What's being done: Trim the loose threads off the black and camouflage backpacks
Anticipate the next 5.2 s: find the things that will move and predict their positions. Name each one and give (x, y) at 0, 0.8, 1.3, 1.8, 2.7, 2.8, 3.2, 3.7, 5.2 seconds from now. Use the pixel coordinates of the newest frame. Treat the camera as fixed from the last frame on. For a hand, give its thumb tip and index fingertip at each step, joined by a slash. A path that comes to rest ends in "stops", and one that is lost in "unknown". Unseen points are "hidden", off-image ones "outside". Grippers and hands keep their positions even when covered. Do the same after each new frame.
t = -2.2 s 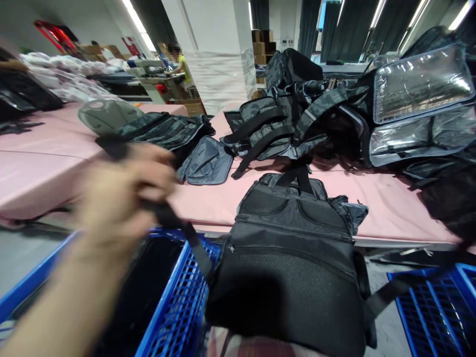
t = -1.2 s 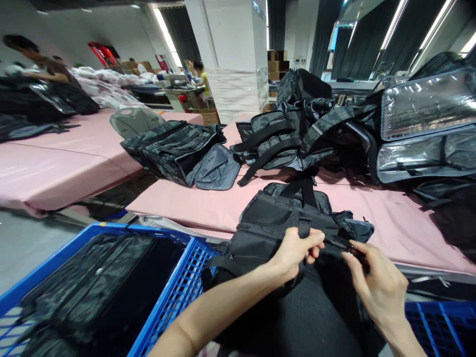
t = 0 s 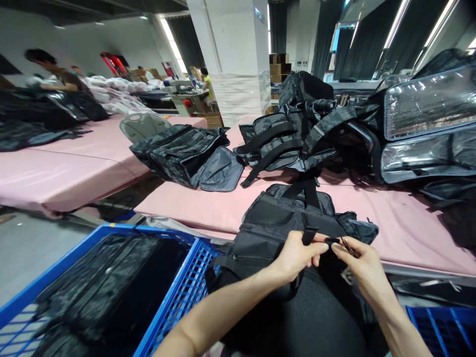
small thread snips: (348, 247) (346, 244) (363, 249) (357, 250) (352, 259) (374, 260) (354, 251) (353, 253) (335, 252)
left hand: (330, 245)/(328, 241) (333, 242)/(329, 242) (333, 242)/(328, 242) (334, 243)/(331, 244) (338, 256)/(338, 256) (338, 262)/(336, 261) (339, 264)/(337, 259) (329, 238)/(325, 245) (325, 241)/(318, 252)
right hand: (333, 245)/(333, 247) (356, 247)/(354, 241) (364, 254)/(365, 245) (365, 255)/(363, 246) (351, 254)/(350, 250) (362, 245)/(359, 248) (335, 242)/(334, 251) (347, 247)/(348, 237) (346, 259)/(341, 252)

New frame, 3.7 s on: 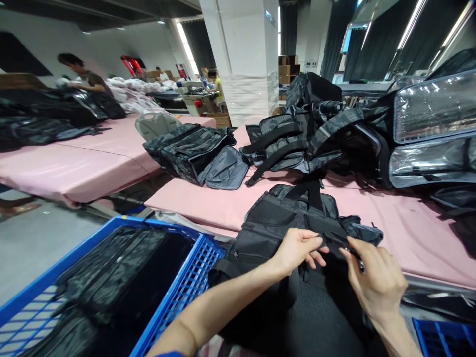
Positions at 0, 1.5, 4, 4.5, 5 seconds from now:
black and camouflage backpack: (299, 278) (303, 277) hidden (194, 244) (185, 267)
small thread snips: (354, 257) (336, 255) hidden hidden (305, 233)
right hand: (348, 250)/(350, 240) (347, 262)/(342, 255) unknown

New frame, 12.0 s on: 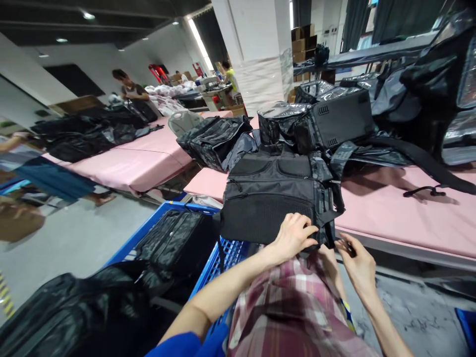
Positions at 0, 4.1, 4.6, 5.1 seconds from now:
black and camouflage backpack: (277, 198) hidden (265, 198) (264, 198)
small thread snips: (347, 247) hidden (316, 223) (322, 213)

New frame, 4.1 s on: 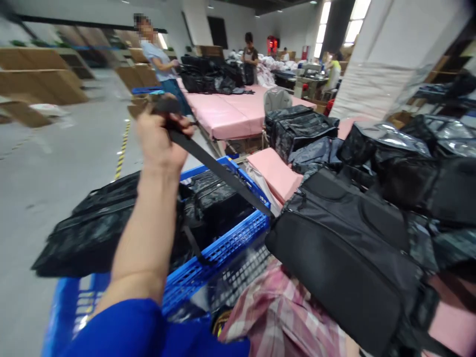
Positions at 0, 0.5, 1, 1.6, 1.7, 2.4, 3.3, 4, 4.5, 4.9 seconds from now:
black and camouflage backpack: hidden (352, 246) (361, 252) (362, 254) (364, 255) (367, 257) (370, 258) (362, 247) (358, 256) (353, 255)
small thread snips: hidden (431, 352) (449, 347) (435, 340) (435, 344) (443, 354) (447, 347) outside outside outside

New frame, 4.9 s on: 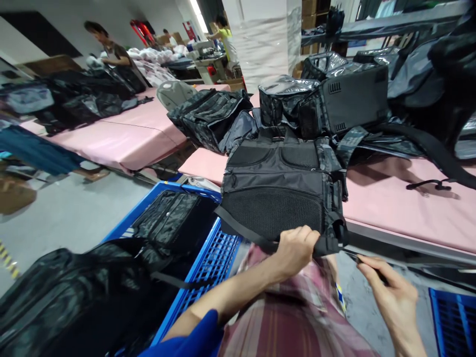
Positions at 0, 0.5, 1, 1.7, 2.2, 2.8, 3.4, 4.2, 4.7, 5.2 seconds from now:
black and camouflage backpack: (281, 190) (282, 190) (282, 189) (329, 207) (315, 211) (303, 210) (303, 211) (301, 209) (298, 211) (296, 214)
small thread snips: (357, 258) (370, 247) (346, 239) (457, 209) (414, 197) (377, 193) (370, 190) (365, 189) (347, 183) (340, 178)
left hand: (315, 243)/(317, 244) (290, 277)/(296, 283) unknown
right hand: (359, 264)/(356, 261) (364, 250)/(363, 245) (336, 233)/(337, 229) (439, 201)/(449, 186) (405, 197)/(402, 197) (382, 193)/(380, 193) (377, 195)/(379, 191) (373, 194)/(375, 191) (351, 182)/(352, 176) (345, 180)/(345, 175)

